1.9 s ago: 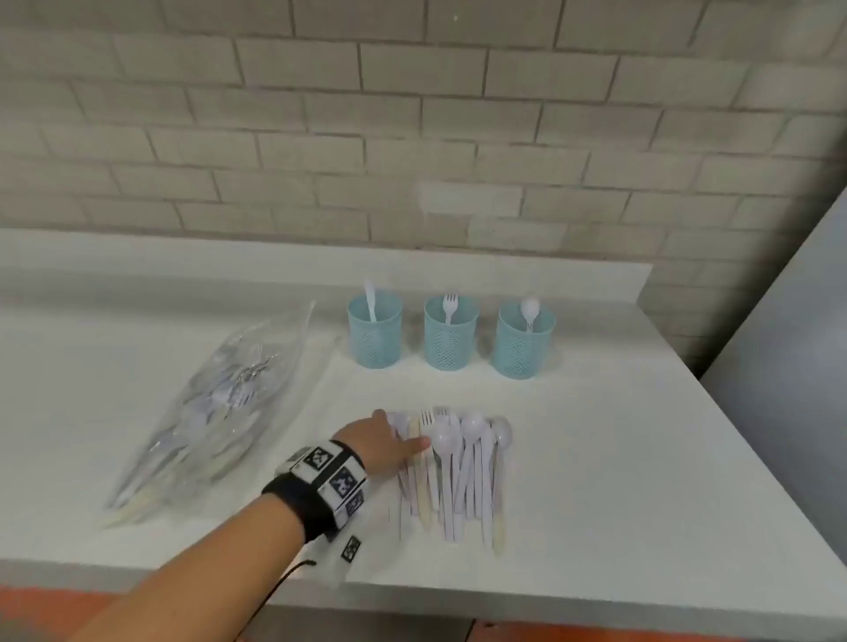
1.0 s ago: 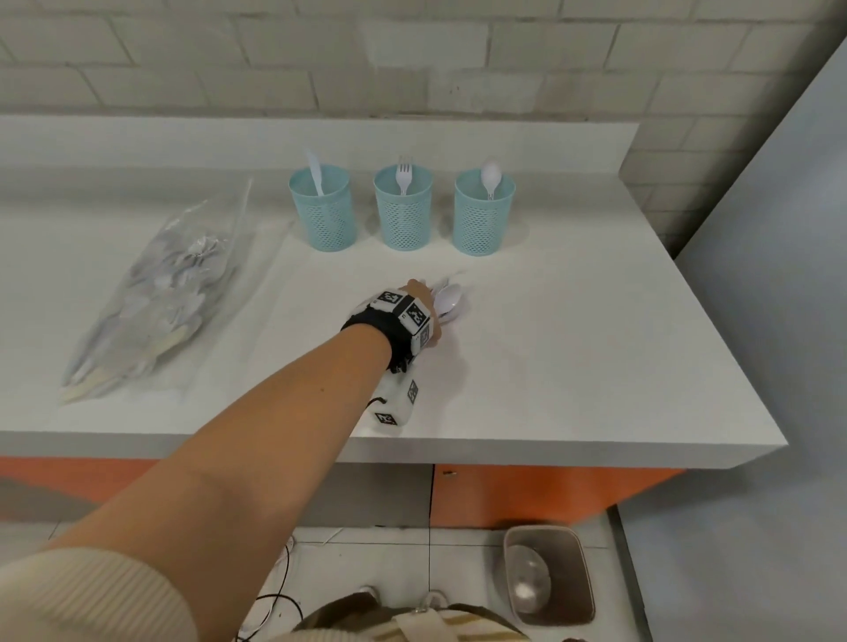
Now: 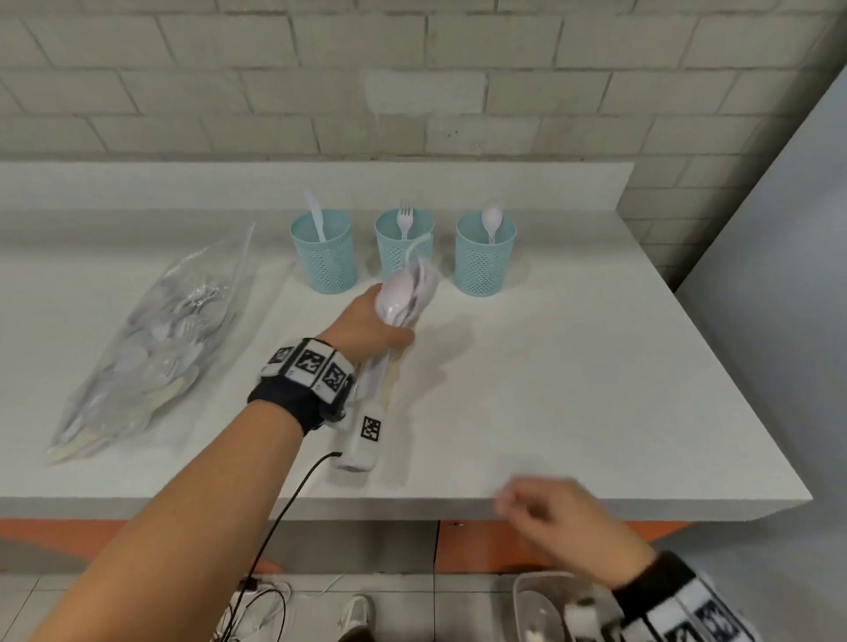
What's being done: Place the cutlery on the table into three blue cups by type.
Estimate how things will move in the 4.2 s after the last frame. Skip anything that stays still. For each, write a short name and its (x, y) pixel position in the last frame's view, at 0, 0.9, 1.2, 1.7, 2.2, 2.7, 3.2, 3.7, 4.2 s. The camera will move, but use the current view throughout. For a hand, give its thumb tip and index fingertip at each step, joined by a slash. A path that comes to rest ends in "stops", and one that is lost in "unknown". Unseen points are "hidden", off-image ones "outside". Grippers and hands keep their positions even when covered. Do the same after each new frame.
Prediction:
bunch of white plastic cutlery: (400, 311) (309, 248) (325, 241) (324, 246) (315, 252) (265, 242) (292, 241) (318, 245) (332, 250)
cream plastic knife: hidden (357, 215) (356, 188) (353, 197) (381, 168) (362, 126) (342, 147) (320, 169) (298, 191)
white plastic knife: hidden hidden hidden hidden (350, 216) (331, 151) (318, 166) (305, 182) (291, 197)
left hand: (414, 336)/(403, 296) (331, 256)/(334, 243) (346, 250)/(351, 231) (347, 258)/(349, 241) (333, 264)/(339, 245) (284, 247)/(281, 230) (311, 251)/(311, 236) (346, 262)/(344, 247) (352, 271)/(358, 255)
right hand: (496, 513)/(499, 531) (352, 237)/(353, 238) (343, 209)/(352, 210) (347, 220)/(346, 223) (378, 190)/(369, 192) (352, 132)/(349, 117) (332, 170)/(339, 150) (385, 151)/(377, 158) (354, 187)/(355, 190)

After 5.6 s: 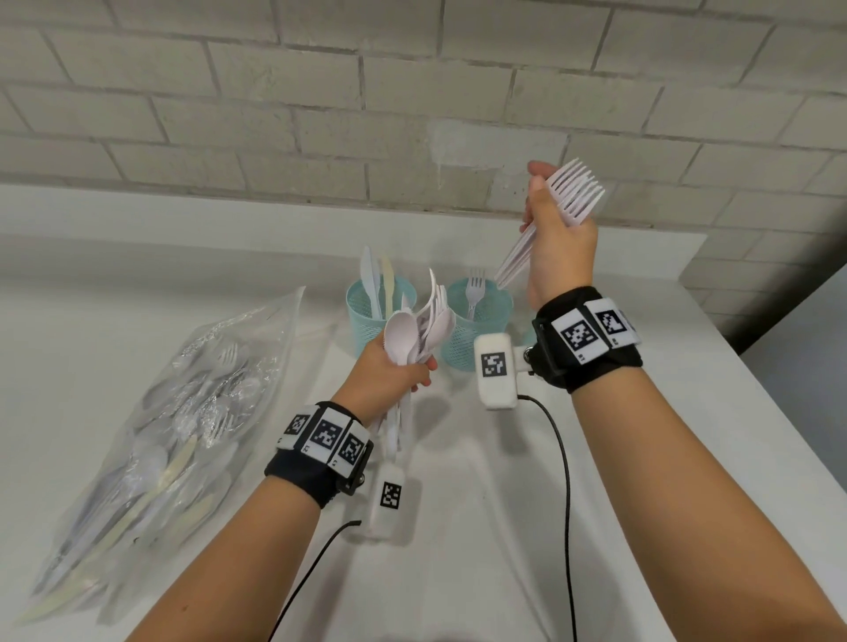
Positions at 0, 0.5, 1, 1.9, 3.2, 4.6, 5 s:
bunch of white plastic cutlery: (410, 347) (398, 337) (415, 342) (422, 343) (435, 345) (417, 351) (413, 348)
bunch of white plastic forks: (551, 222) (467, 301) hidden hidden hidden hidden hidden
few white plastic spoons: hidden hidden (453, 304) (503, 284) (568, 295) stops
few white plastic forks: hidden hidden hidden hidden (467, 287) (477, 276) (513, 245)
left hand: (421, 371)/(429, 354) (420, 357)/(425, 346) (434, 352)/(444, 334) (456, 338)/(448, 343) (472, 350)/(461, 337) (452, 339)/(442, 342) (444, 332)/(437, 341)
right hand: (534, 182)/(532, 168) (456, 263)/(493, 231) (465, 275)/(455, 293) (460, 276)/(470, 283) (462, 269)/(445, 287) (481, 234)/(485, 235) (510, 198)/(508, 197)

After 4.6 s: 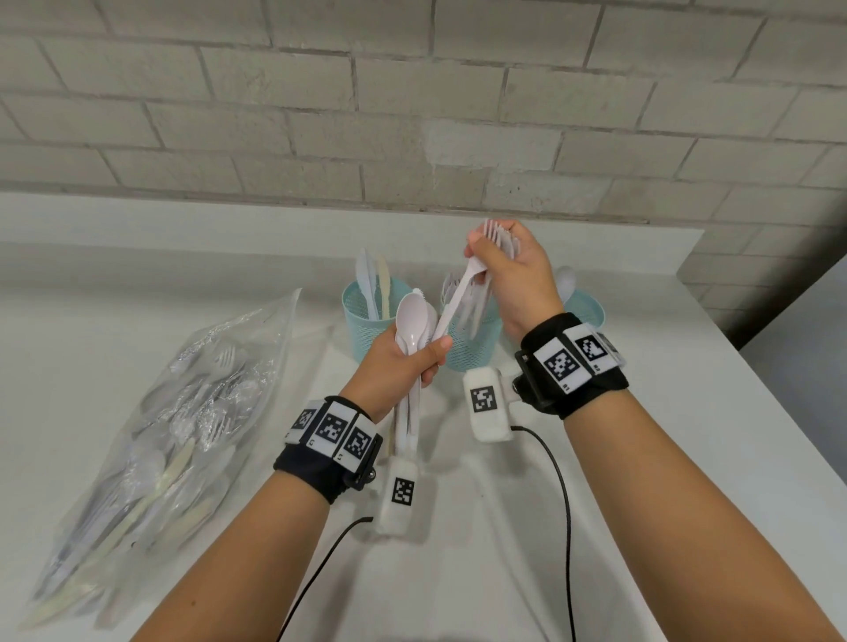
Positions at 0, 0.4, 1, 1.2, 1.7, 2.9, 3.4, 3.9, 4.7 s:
bunch of white plastic cutlery: (413, 351) (409, 348) (412, 332) (418, 332) (413, 333) (425, 335) (417, 333) (424, 334) (407, 325)
few white plastic forks: (471, 275) (506, 243) hidden hidden hidden hidden hidden hidden hidden
bunch of white plastic spoons: hidden hidden hidden hidden (482, 266) (508, 288) (470, 334) (461, 321) (560, 236)
left hand: (448, 338)/(438, 341) (439, 331)/(432, 341) (445, 327)/(431, 298) (448, 333)/(435, 308) (441, 330)/(436, 319) (455, 346)/(434, 291) (452, 354)/(431, 283) (452, 357)/(440, 284) (439, 302)/(430, 335)
right hand: (474, 233)/(478, 233) (503, 196)/(500, 195) (406, 313)/(409, 289) (419, 301)/(427, 288) (459, 260)/(453, 259) (510, 231)/(491, 231) (432, 307)/(413, 304) (430, 321)/(416, 321) (549, 193)/(565, 197)

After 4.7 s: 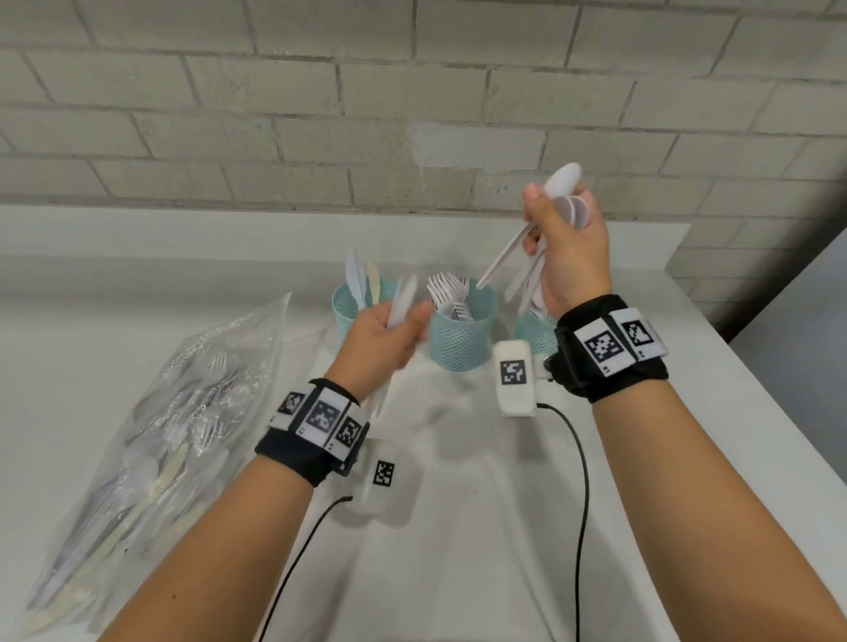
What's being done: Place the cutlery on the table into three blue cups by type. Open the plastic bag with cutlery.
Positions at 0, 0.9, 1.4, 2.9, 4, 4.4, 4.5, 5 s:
clear plastic cutlery bag: (161, 457) (161, 457) (178, 443) (417, 475) (451, 410) (453, 422) (454, 430) (474, 458)
bunch of white plastic spoons: (540, 232) (544, 296) stops
left hand: (427, 301)/(418, 334) (351, 242)/(326, 228) (193, 384)/(227, 359) (374, 336)/(366, 320) (305, 315)/(307, 322) (327, 300)/(331, 297) (409, 311)/(414, 309) (411, 470)/(416, 432)
right hand: (530, 190)/(546, 194) (529, 257)/(542, 241) (380, 323)/(370, 304) (377, 345)/(387, 313) (597, 327)/(602, 316) (499, 385)/(498, 386) (494, 400)/(492, 401) (520, 466)/(527, 441)

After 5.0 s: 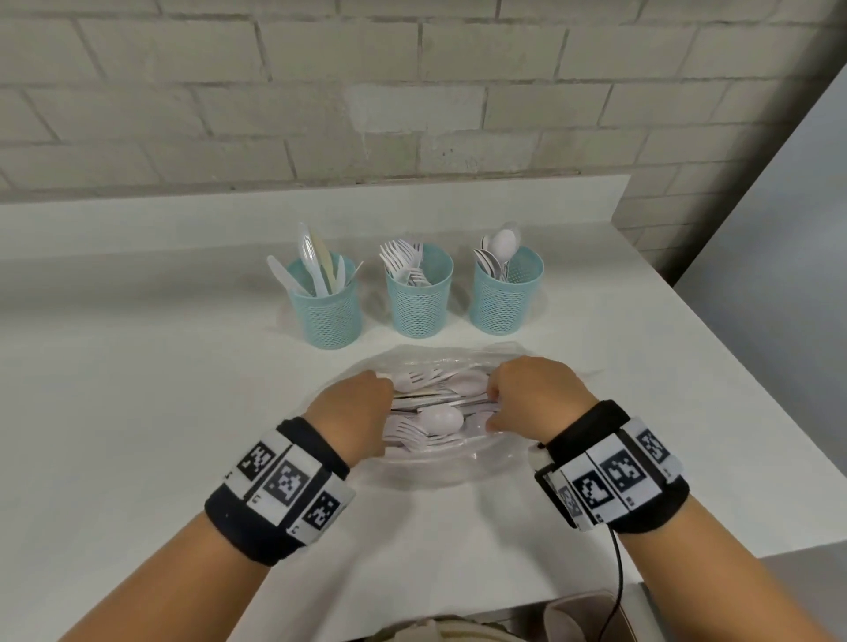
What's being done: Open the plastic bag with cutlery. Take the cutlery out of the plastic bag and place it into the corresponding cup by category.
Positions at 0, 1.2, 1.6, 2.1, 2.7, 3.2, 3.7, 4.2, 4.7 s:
clear plastic cutlery bag: (437, 413) (442, 410) (440, 412) (441, 412) (439, 417) (438, 405) (442, 398) (439, 398) (421, 401)
large handful of mixed cutlery: hidden hidden hidden hidden (424, 435) (423, 420) (418, 398) (421, 397) (387, 368)
left hand: (382, 437)/(383, 400) (406, 442)/(408, 392) (416, 451)/(413, 394) (403, 450)/(415, 398) (408, 452)/(402, 428) (386, 426)/(390, 418) (389, 408)/(393, 400) (402, 412)/(407, 404) (387, 384)/(383, 382)
right hand: (486, 418)/(491, 395) (498, 419)/(484, 390) (486, 396)/(472, 390) (493, 387)/(476, 385) (486, 414)/(468, 392) (473, 413)/(453, 397) (479, 410)/(461, 404) (480, 409)/(467, 406) (464, 426)/(453, 414)

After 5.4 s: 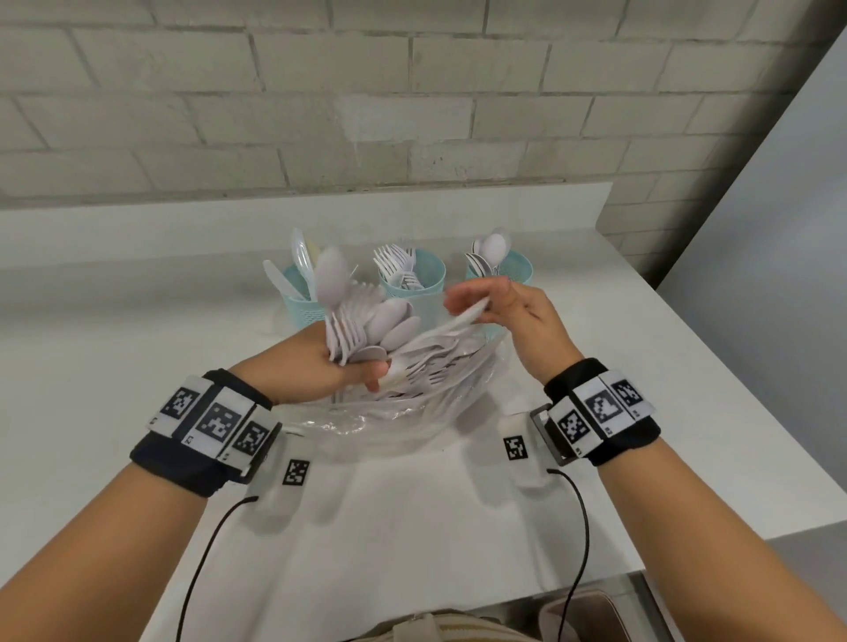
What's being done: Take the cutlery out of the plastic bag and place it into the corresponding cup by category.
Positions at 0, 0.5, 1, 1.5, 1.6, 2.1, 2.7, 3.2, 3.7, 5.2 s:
large handful of mixed cutlery: (360, 328) (347, 292) (370, 275) (360, 271) (369, 266) (350, 216) (357, 205) (385, 240) (388, 247) (360, 220)
pair of white plastic spoons: hidden (441, 295) (459, 235) (514, 227) (489, 235) (560, 130) (523, 228) (517, 238) (508, 251) hidden
small bundle of white forks: hidden hidden hidden hidden hidden hidden hidden hidden (407, 219) (505, 194)
left hand: (387, 367)/(383, 381) (383, 324)/(383, 332) (410, 303)/(416, 306) (396, 291)/(402, 299) (402, 285)/(406, 299) (389, 225)/(395, 233) (402, 214)/(396, 215) (432, 250)/(419, 240) (424, 266)/(418, 242) (381, 243)/(375, 243)
right hand: (490, 276)/(450, 291) (451, 308)/(448, 272) (464, 215)/(450, 214) (519, 205)/(505, 200) (491, 201)/(474, 211) (547, 115)/(542, 113) (502, 225)/(516, 215) (434, 195)/(441, 189) (403, 214)/(401, 218) (523, 119)/(514, 107)

